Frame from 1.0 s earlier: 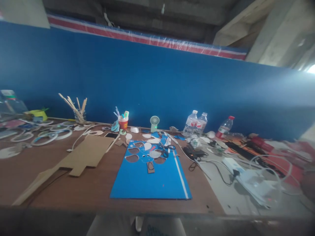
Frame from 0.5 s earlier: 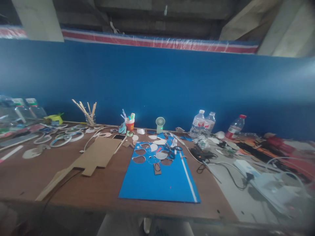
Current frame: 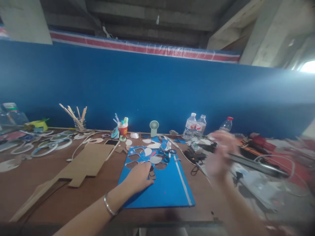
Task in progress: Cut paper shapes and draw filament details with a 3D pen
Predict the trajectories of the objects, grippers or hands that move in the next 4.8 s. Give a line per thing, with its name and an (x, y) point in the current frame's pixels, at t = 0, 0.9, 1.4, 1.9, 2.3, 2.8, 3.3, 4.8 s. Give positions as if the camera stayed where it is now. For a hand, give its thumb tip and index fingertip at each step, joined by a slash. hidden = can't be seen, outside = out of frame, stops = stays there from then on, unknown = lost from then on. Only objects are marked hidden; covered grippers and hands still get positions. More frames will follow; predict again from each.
large brown cardboard sheet: (88, 163) (92, 161) (111, 161) (129, 160) (142, 160) (142, 164) (141, 169) (144, 172)
silver marker pen: hidden (180, 158) (182, 158) (182, 155) (182, 155) (164, 159) (165, 163) (167, 164)
black marker cap: hidden hidden hidden hidden (129, 148) (149, 153) (149, 158) (151, 160)
small cardboard piece: (152, 174) hidden hidden hidden (115, 143) stops
left hand: (154, 180)/(151, 172) (100, 148)/(91, 147) unknown

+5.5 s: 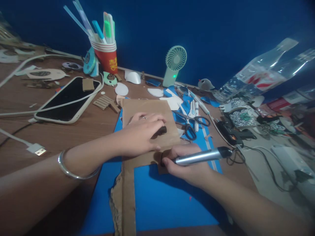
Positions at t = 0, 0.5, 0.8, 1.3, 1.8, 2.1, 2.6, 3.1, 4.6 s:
large brown cardboard sheet: (145, 146) (144, 145) (145, 145) (145, 144) (146, 141) (144, 139) (140, 130) (117, 129) (135, 149)
silver marker pen: (200, 157) (198, 155) (197, 155) (213, 136) (227, 140) (224, 139) (235, 146) (232, 142) hidden
black marker cap: (160, 132) (160, 132) (160, 132) (160, 131) (137, 101) (131, 98) (106, 81) (94, 74) (159, 122)
left hand: (163, 147)/(164, 132) (163, 148)/(165, 131) (163, 147)/(165, 131) (163, 147)/(163, 133) (147, 108)/(141, 101) (138, 102)/(133, 101) (121, 85)/(117, 84) (111, 78)/(106, 80) (166, 136)/(158, 122)
right hand: (165, 161)/(176, 169) (164, 163)/(177, 171) (166, 163)/(180, 171) (188, 139)/(197, 148) (197, 132)/(201, 143) (195, 130)/(198, 142) (212, 123)/(204, 131) (211, 120)/(201, 127) (177, 140)/(189, 150)

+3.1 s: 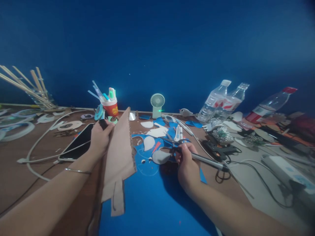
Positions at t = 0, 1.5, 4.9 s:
large brown cardboard sheet: (118, 161) (131, 177) hidden
silver marker pen: (203, 160) hidden (187, 167)
black marker cap: (103, 124) (150, 150) hidden
left hand: (114, 124)/(111, 125) (156, 162)/(150, 150) unknown
right hand: (184, 144)/(180, 150) (163, 164)/(173, 171) (170, 158)/(173, 159)

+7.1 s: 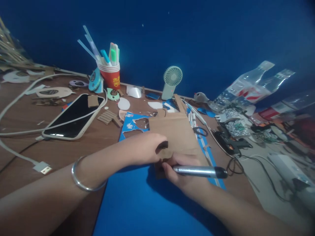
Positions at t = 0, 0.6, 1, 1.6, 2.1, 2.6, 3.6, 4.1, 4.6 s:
silver marker pen: (196, 171) (198, 172) (199, 171) (198, 174) (198, 175) (197, 174) (199, 167) (197, 164) (197, 164)
right hand: (164, 162)/(170, 174) (165, 161)/(167, 172) (165, 161)/(168, 171) (164, 165)/(164, 172) (162, 168)/(165, 176) (163, 169)/(166, 179) (169, 167)/(178, 177) (166, 160)/(172, 169) (166, 160)/(172, 170)

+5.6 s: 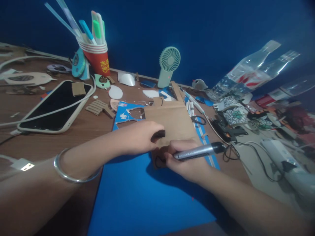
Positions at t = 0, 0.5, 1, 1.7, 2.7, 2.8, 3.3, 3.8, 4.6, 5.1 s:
silver marker pen: (197, 152) (197, 152) (197, 154) (198, 156) (198, 155) (200, 152) (204, 148) (196, 157) (198, 157) (200, 154)
right hand: (168, 156)/(179, 162) (167, 156)/(177, 163) (167, 158)/(178, 166) (167, 160)/(177, 168) (166, 159)/(177, 167) (168, 157)/(180, 166) (171, 150)/(186, 160) (162, 160)/(168, 170) (165, 160)/(172, 168) (167, 157)/(180, 167)

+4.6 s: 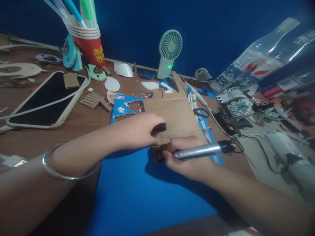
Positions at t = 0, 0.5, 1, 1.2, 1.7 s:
silver marker pen: (201, 151) (204, 148) (198, 150) (199, 149) (207, 142)
right hand: (165, 155)/(173, 163) (168, 151)/(182, 161) (161, 154)/(168, 162) (164, 152)/(172, 161) (170, 145)/(183, 156)

